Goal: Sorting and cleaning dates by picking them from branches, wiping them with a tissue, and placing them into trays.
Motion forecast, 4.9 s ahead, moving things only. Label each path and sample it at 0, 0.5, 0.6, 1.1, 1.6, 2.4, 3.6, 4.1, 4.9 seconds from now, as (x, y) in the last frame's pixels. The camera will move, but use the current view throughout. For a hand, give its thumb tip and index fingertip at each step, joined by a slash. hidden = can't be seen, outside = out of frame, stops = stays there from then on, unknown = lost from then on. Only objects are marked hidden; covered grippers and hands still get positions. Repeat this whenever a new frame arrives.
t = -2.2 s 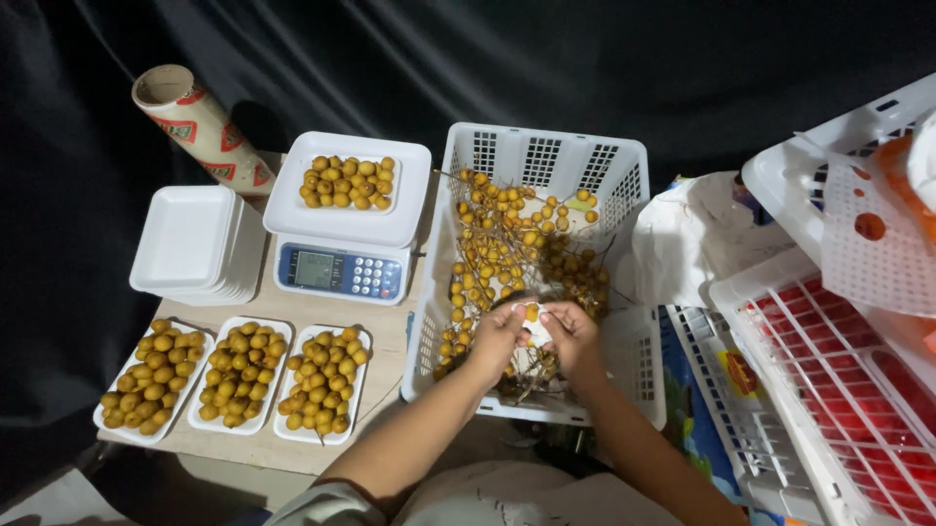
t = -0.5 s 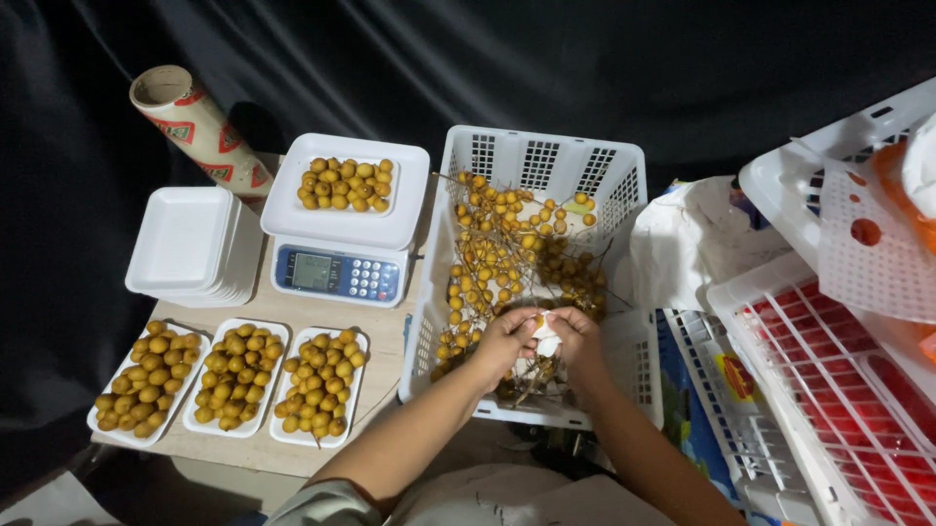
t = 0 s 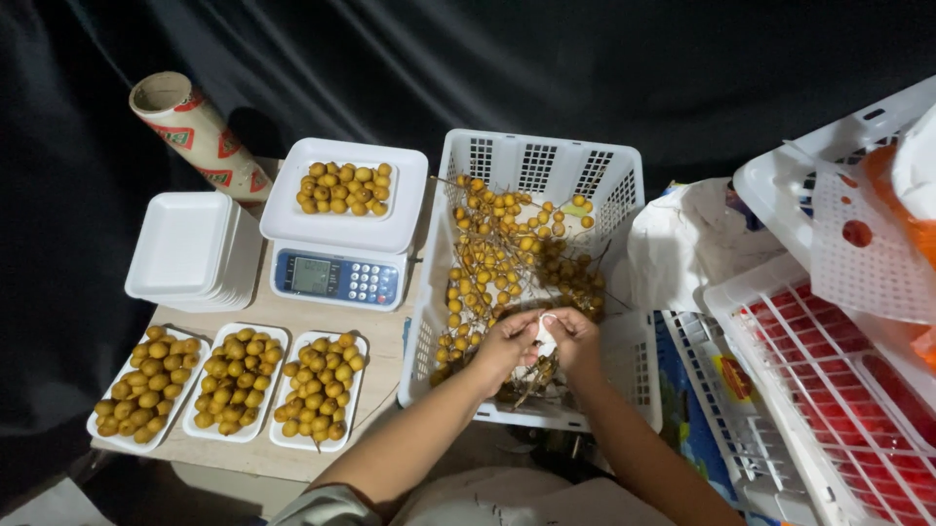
white tissue: (546, 336) (541, 335) (543, 334) (545, 328) (554, 329) (552, 326) (590, 311) (575, 308) (575, 322)
small round yellow fruit: hidden hidden hidden (539, 316) (539, 314) (351, 189) hidden hidden hidden
left hand: (534, 323)/(542, 314) (528, 322)/(538, 313) (530, 322)/(536, 312) (534, 314)/(543, 304) (528, 309)/(539, 301) (359, 186)/(348, 183) (505, 297)/(502, 298) (508, 303)/(508, 302) (560, 327)/(556, 305)
right hand: (546, 315)/(543, 313) (540, 320)/(535, 320) (543, 317)/(540, 318) (547, 316)/(542, 313) (547, 317)/(543, 317) (551, 315)/(554, 313) (596, 310)/(594, 308) (578, 309)/(582, 306) (559, 328)/(569, 311)

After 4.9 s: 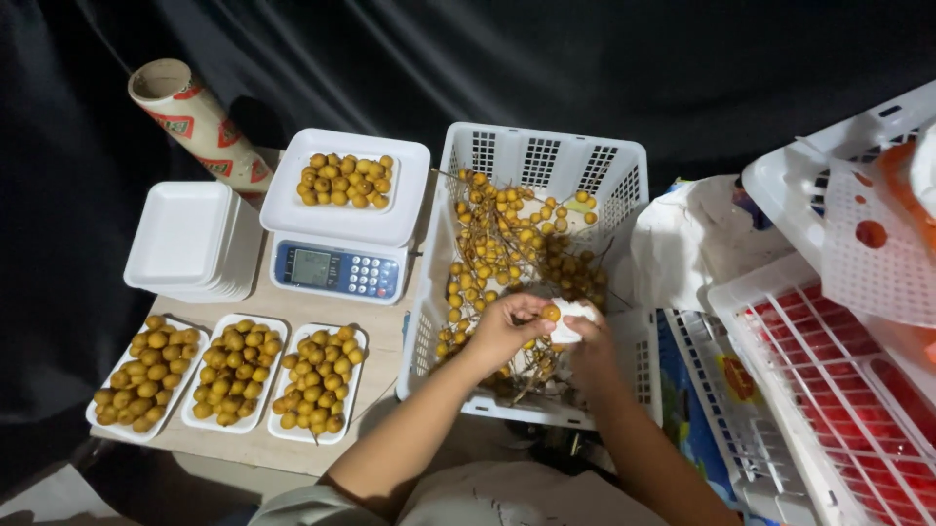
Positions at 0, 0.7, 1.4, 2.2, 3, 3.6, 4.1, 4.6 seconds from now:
white tissue: (570, 320) (563, 312) (531, 314) (537, 310) (542, 322) (535, 330) (533, 335) (537, 338)
small round yellow fruit: (550, 313) (527, 296) (535, 322) (546, 322) (542, 325) (535, 328) hidden hidden
left hand: (555, 325)/(552, 303) (524, 298)/(532, 293) (546, 327)/(534, 309) (539, 329)/(535, 316) (534, 325)/(536, 319) (522, 323)/(533, 321) (527, 317)/(532, 322) (536, 318)/(538, 324)
right hand: (555, 326)/(565, 309) (584, 302)/(575, 306) (551, 331)/(553, 321) (543, 324)/(547, 312) (542, 328)/(552, 328) (542, 324)/(538, 319) (524, 335)/(532, 325) (540, 326)/(541, 321)

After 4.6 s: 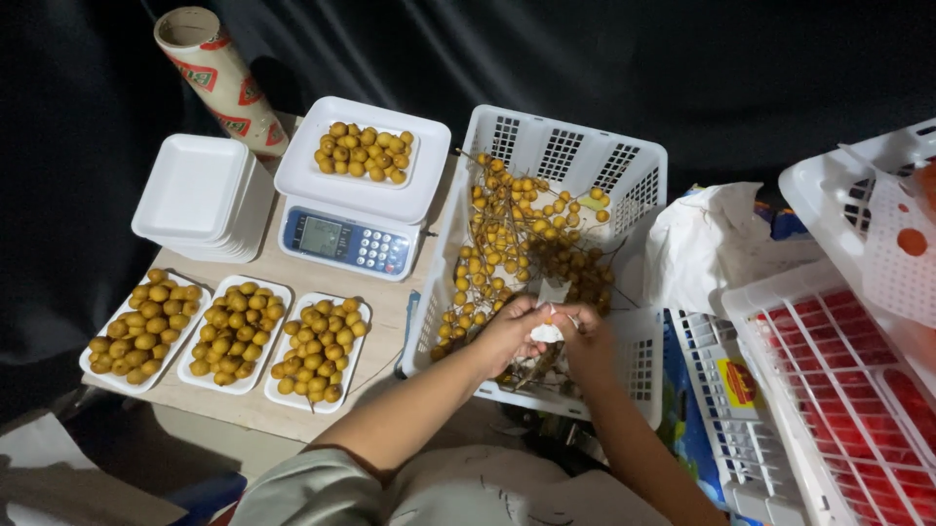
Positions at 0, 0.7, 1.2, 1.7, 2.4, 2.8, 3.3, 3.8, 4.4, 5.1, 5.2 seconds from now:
white tissue: (547, 324) (546, 323) (537, 324) (547, 308) (536, 319) (544, 324) (540, 309) (537, 301) (554, 317) stops
small round yellow fruit: hidden (546, 318) (541, 311) (551, 309) (547, 311) (550, 309) (549, 314) (549, 311) (531, 286) (341, 126) (342, 125)
left hand: (548, 305)/(549, 311) (546, 304)/(550, 311) (531, 302)/(536, 308) (544, 306)/(549, 306) (537, 305)/(542, 309) (545, 306)/(548, 312) (541, 310)/(542, 313) (542, 317)/(528, 303) (533, 297)/(526, 287) (353, 138)/(345, 126) (358, 135)/(351, 126)

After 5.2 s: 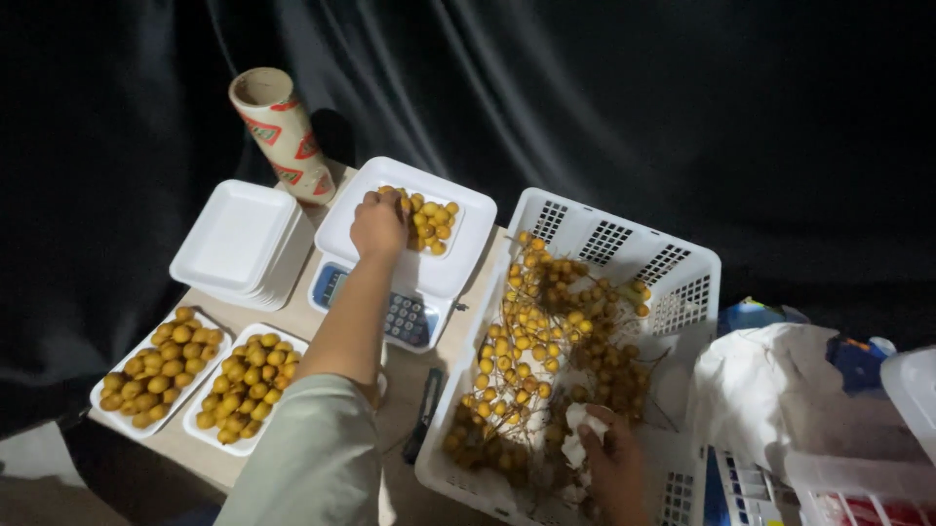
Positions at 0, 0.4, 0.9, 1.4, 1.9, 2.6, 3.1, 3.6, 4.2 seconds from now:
white tissue: (584, 430) (601, 429) (655, 441) (625, 425) (626, 430) (577, 416) (576, 428) (586, 437) (583, 424)
small round yellow fruit: hidden hidden hidden (561, 380) hidden hidden hidden hidden (587, 432)
left hand: (404, 208)/(398, 197) (423, 218)/(416, 194) (534, 379)/(530, 375) (564, 397)/(569, 376) (543, 403)/(550, 394) (573, 416)/(567, 394) (565, 437)/(569, 408) (561, 408)/(548, 383) (568, 425)/(572, 408)
right hand: (585, 421)/(583, 411) (596, 433)/(623, 405) (654, 432)/(662, 424) (636, 430)/(629, 429) (635, 433)/(635, 427) (591, 427)/(582, 412) (571, 429)/(573, 417) (599, 430)/(601, 421) (595, 434)/(593, 425)

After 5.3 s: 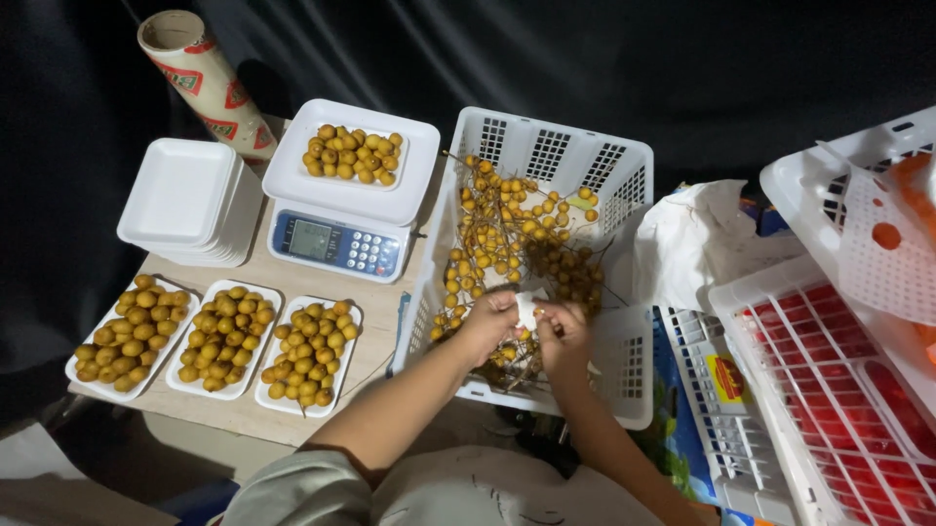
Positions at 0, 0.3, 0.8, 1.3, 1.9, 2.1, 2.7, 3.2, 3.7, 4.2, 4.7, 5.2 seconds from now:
white tissue: (526, 310) (533, 310) (528, 319) (529, 312) (531, 316) (525, 309) (543, 241) (534, 278) (616, 307) (599, 388) (659, 397) (595, 370)
small round yellow fruit: (540, 313) (549, 315) (540, 309) (542, 306) (541, 309) (539, 308) (585, 238) (578, 280) (648, 295) (627, 360) (638, 388) hidden
left hand: (528, 302)/(532, 302) (529, 308)/(532, 303) (526, 314)/(535, 304) (532, 308)/(535, 303) (530, 312)/(535, 301) (527, 310)/(532, 301) (558, 240)/(558, 216) (548, 260)/(553, 241) (620, 330)/(605, 279) (585, 375)/(592, 367) (638, 374)/(658, 388) (498, 269)/(504, 266)
right hand: (539, 317)/(537, 314) (551, 308)/(545, 311) (543, 310)/(542, 305) (547, 308)/(546, 305) (544, 312)/(541, 301) (540, 312)/(540, 303) (590, 244)/(588, 224) (589, 295)/(577, 252) (644, 318)/(655, 300) (639, 372)/(631, 341) (655, 409)/(640, 359) (606, 373)/(600, 359)

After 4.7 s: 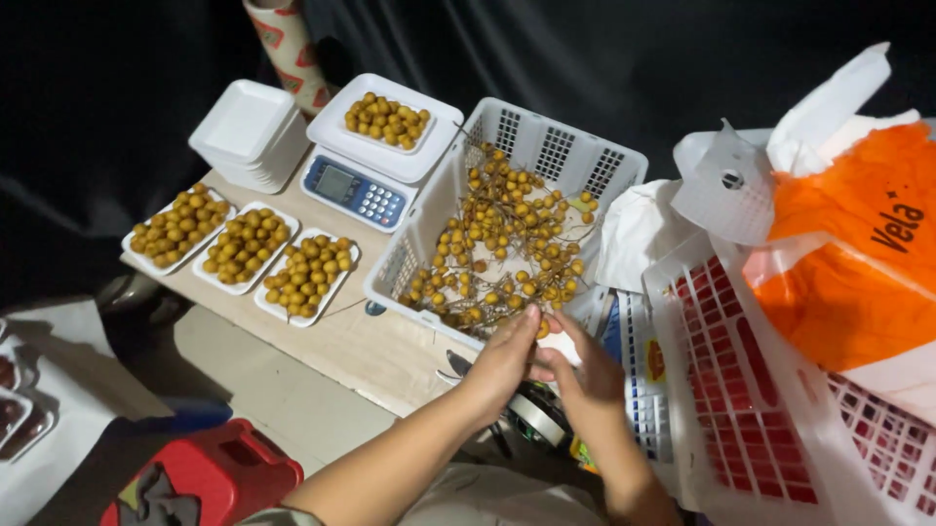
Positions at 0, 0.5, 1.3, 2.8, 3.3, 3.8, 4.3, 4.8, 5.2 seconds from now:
white tissue: (560, 345) (539, 342) (544, 316) (528, 318) (530, 312) (510, 288) (520, 295) (533, 299) (517, 297)
left hand: (536, 309)/(557, 332) (457, 216)/(468, 220) (379, 131)/(376, 110) (478, 256)/(479, 260) (497, 248)/(501, 246) (508, 283)/(517, 279) (511, 284)/(518, 285) (510, 288)/(522, 288) (511, 293)/(517, 297)
right hand: (550, 349)/(556, 312) (546, 345)/(547, 335) (541, 313)/(549, 313) (537, 327)/(540, 311) (543, 312)/(545, 307) (523, 274)/(516, 272) (540, 281)/(525, 269) (553, 285)/(542, 282) (531, 277)/(519, 288)

